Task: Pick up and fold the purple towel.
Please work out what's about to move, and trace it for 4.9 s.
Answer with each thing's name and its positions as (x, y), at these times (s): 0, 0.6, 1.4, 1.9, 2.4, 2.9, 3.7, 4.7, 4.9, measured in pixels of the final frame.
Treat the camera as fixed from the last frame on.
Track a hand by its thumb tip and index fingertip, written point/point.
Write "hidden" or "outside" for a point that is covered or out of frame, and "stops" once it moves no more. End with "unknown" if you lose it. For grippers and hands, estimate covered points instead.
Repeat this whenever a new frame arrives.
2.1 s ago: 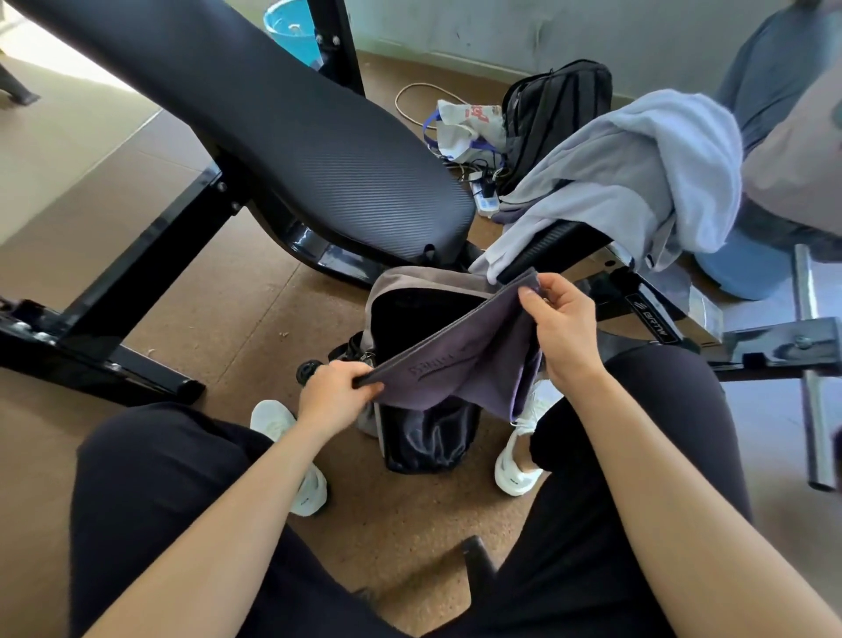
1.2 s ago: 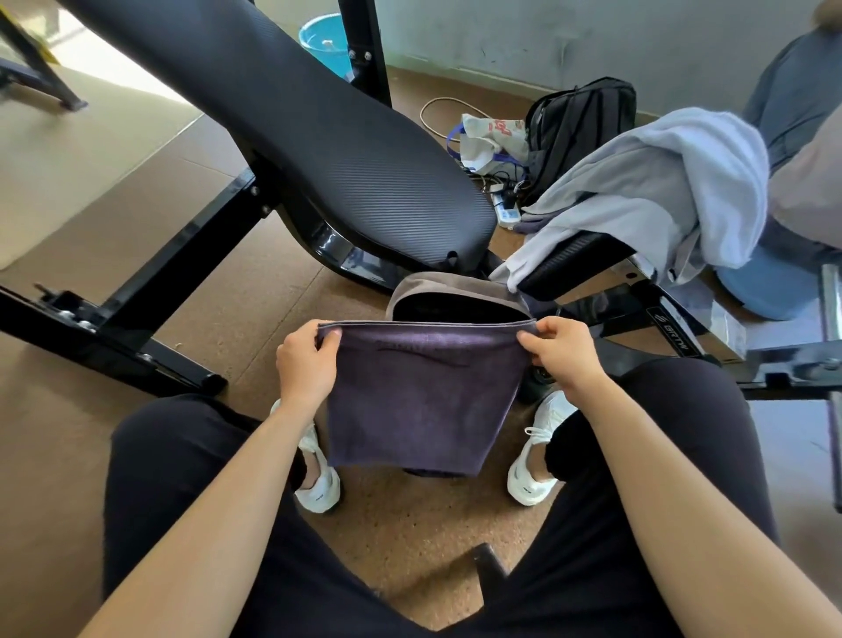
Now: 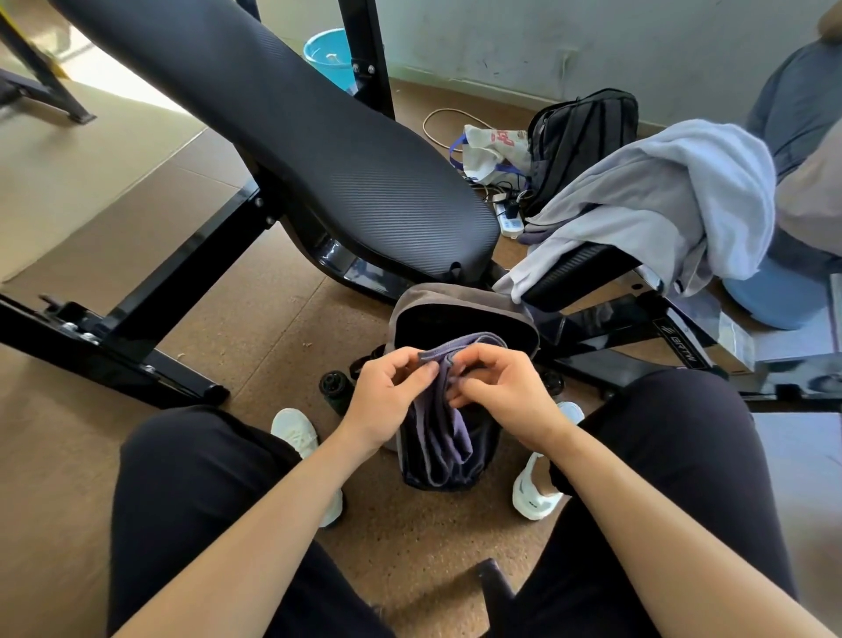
purple towel: (443, 414) (441, 424) (467, 398) (477, 380) (485, 374) (487, 370) (496, 367) (466, 376) (457, 375)
left hand: (432, 364)/(442, 362) (442, 398)/(450, 377) (398, 444)/(419, 440) (454, 447)/(434, 424) (462, 450)/(462, 438) (471, 452)/(457, 433) (408, 401)/(403, 400) (374, 363)/(364, 358) (356, 346)/(343, 339)
right hand: (460, 385)/(452, 374) (458, 376)/(455, 370) (509, 356)/(505, 351) (527, 342)/(520, 332) (530, 335)/(527, 325) (539, 331)/(535, 322) (558, 311)/(558, 306) (548, 320)/(549, 324) (547, 323)/(547, 329)

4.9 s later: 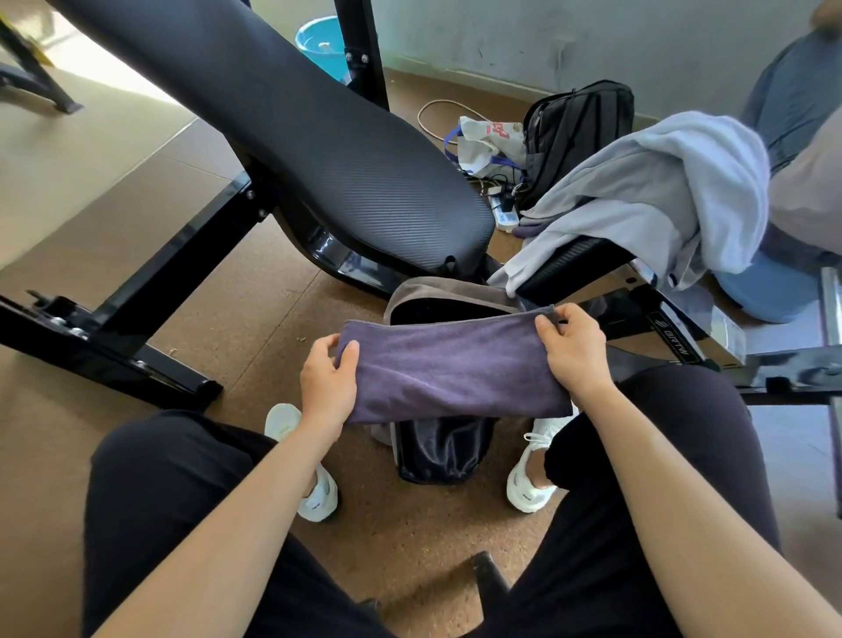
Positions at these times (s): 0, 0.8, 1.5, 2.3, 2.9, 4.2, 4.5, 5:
purple towel: (451, 368) (459, 406) (447, 355) (463, 360) (444, 379) (428, 418) (430, 390) (449, 353)
left hand: (349, 340)/(336, 333) (435, 370)/(450, 336) (426, 364)/(427, 348) (373, 327)/(385, 308) (430, 369)/(430, 362) (426, 422)/(438, 390) (437, 388)/(425, 389) (446, 361)/(440, 339)
right hand: (541, 316)/(541, 322) (442, 345)/(459, 344) (485, 343)/(486, 329) (490, 323)/(483, 315) (465, 342)/(458, 330) (448, 404)/(445, 372) (460, 352)/(459, 345) (480, 293)/(485, 280)

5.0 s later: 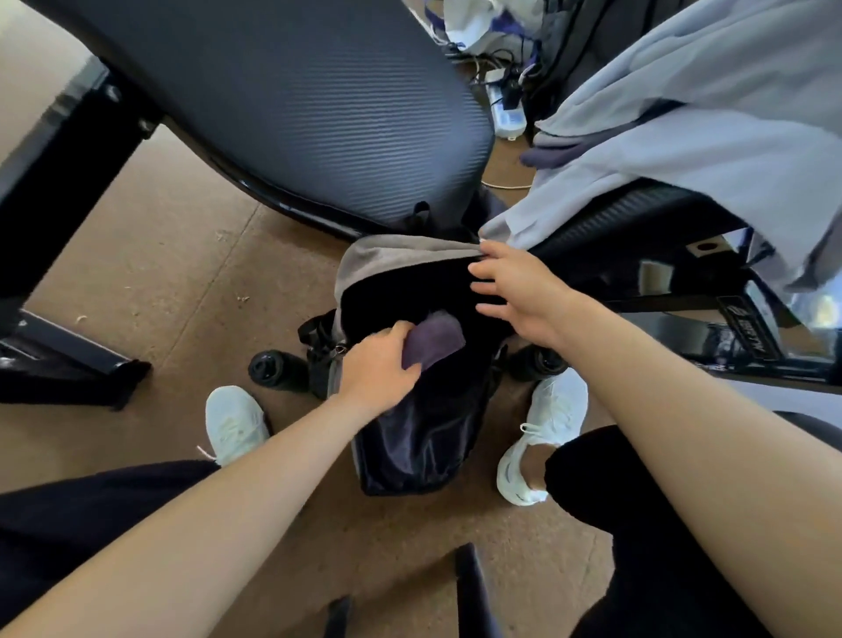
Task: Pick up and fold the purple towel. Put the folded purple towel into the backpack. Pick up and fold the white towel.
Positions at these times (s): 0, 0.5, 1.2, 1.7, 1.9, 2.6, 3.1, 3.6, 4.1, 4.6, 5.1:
white towel: outside outside outside outside outside outside outside (685, 80) (458, 290) (343, 450) (379, 521)
left hand: (419, 360)/(411, 326) (420, 365)/(412, 340) (444, 373)/(451, 367) (479, 303)/(494, 303) (577, 247)/(588, 243) outside outside outside (442, 142)/(461, 169) (228, 383)/(292, 429) (333, 487)/(326, 462)
right hand: (468, 271)/(476, 243) (491, 237)/(487, 214) (479, 261)/(474, 240) (639, 227)/(632, 237) (832, 201)/outside (822, 181)/outside (797, 184)/outside (801, 172)/outside (735, 230)/(807, 200) (428, 486)/(393, 468) (399, 540)/(418, 556)

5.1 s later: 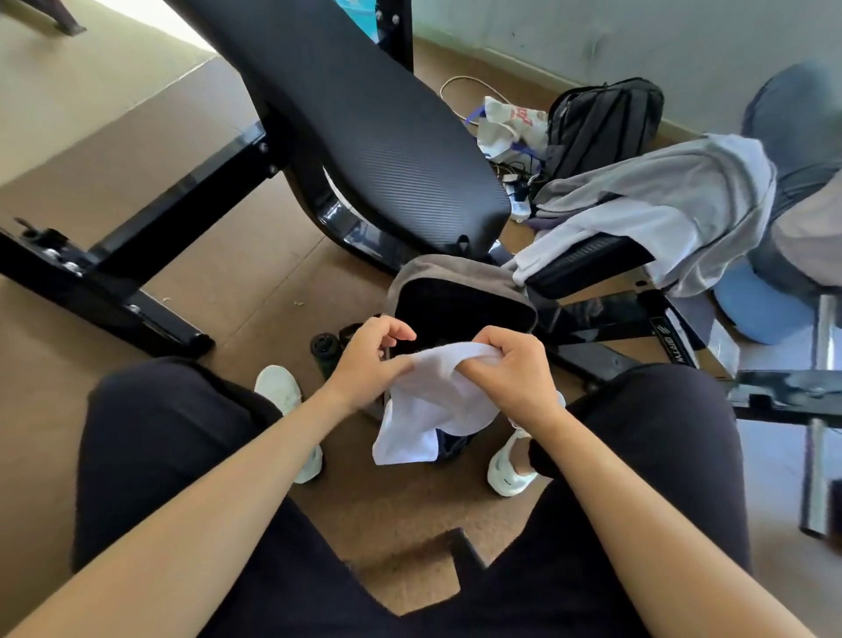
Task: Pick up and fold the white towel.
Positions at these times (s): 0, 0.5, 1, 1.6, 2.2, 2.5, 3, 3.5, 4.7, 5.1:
white towel: (432, 397) (445, 388) (429, 399) (497, 348) (470, 370) (431, 406) (470, 351) (441, 372) (444, 392) (441, 381)
left hand: (413, 361)/(414, 341) (434, 354)/(448, 350) (448, 341)/(455, 342) (411, 400)/(407, 413) (402, 354)/(387, 366) (441, 353)/(443, 369) (384, 344)/(398, 345) (323, 314)/(328, 319) (437, 349)/(449, 347) (395, 335)/(423, 326)
right hand: (462, 363)/(472, 368) (471, 338)/(491, 361) (431, 375)/(432, 326) (564, 275)/(541, 280) (533, 308)/(537, 301) (437, 374)/(437, 354) (529, 298)/(542, 328) (580, 289)/(570, 336) (438, 346)/(418, 336) (461, 344)/(457, 359)

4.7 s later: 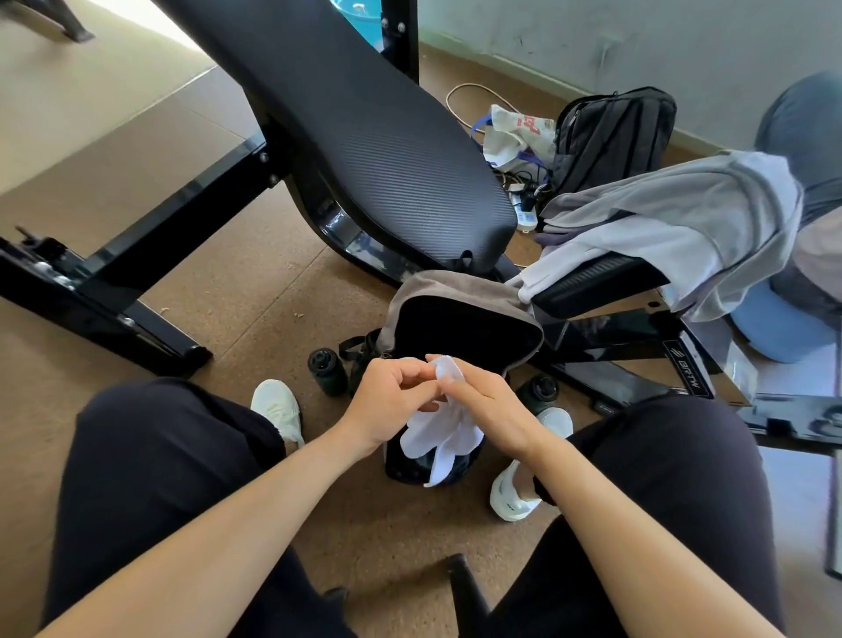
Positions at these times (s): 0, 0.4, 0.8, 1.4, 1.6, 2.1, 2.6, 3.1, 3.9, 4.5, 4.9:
white towel: (443, 424) (441, 411) (458, 403) (454, 376) (440, 365) (451, 378) (438, 367) (436, 380) (441, 400) (454, 392) (432, 382)
left hand: (436, 378)/(449, 376) (392, 362)/(422, 353) (397, 409)/(395, 406) (344, 351)/(367, 340) (334, 325)/(358, 313) (353, 356)/(365, 344) (338, 313)/(337, 350) (379, 333)/(377, 350) (445, 385)/(458, 379) (421, 363)/(425, 344) (411, 323)/(420, 316)
right hand: (437, 377)/(416, 364) (462, 374)/(457, 389) (493, 365)/(489, 375) (547, 345)/(539, 355) (547, 331)/(537, 321) (549, 339)/(537, 336) (543, 335)/(544, 355) (509, 341)/(515, 370) (445, 385)/(459, 371) (489, 364)/(486, 356) (473, 367)/(464, 345)

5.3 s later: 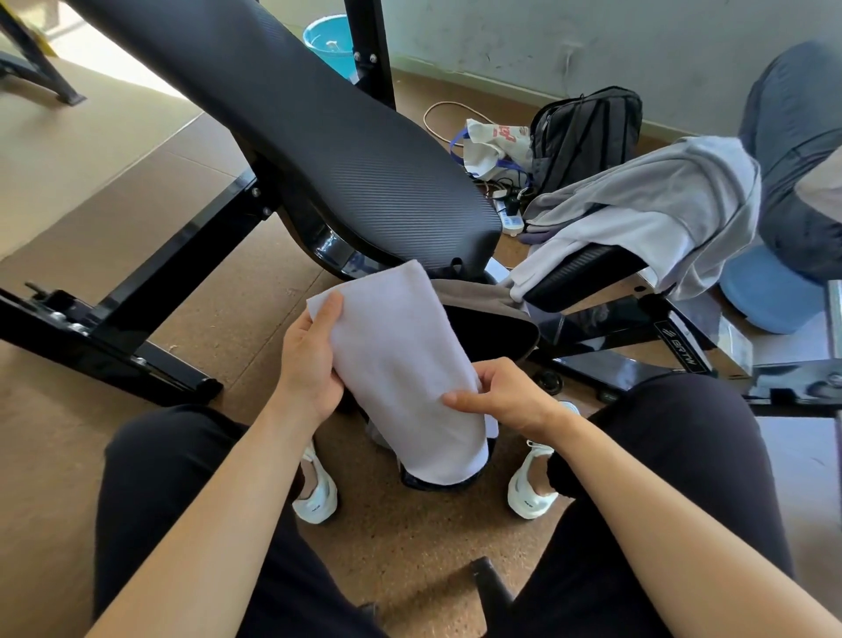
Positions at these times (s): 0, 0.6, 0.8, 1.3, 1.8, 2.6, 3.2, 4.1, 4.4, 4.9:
white towel: (405, 371) (458, 384) (453, 382) (450, 374) (443, 376) (435, 364) (440, 361) (442, 379) (442, 381) (437, 421)
left hand: (338, 295)/(349, 288) (427, 371)/(432, 361) (428, 363)/(422, 356) (424, 364)/(415, 327) (426, 371)/(408, 324) (418, 368)/(424, 365) (420, 359)/(399, 327) (395, 383)/(401, 373) (398, 382)/(400, 381) (454, 438)/(461, 376)
right hand: (443, 396)/(443, 393) (491, 338)/(477, 341) (480, 357)/(475, 352) (508, 318)/(477, 332) (464, 367)/(463, 334) (467, 371)/(463, 322) (469, 369)/(471, 316) (479, 341)/(468, 335) (462, 393)/(455, 359) (454, 425)/(446, 386)

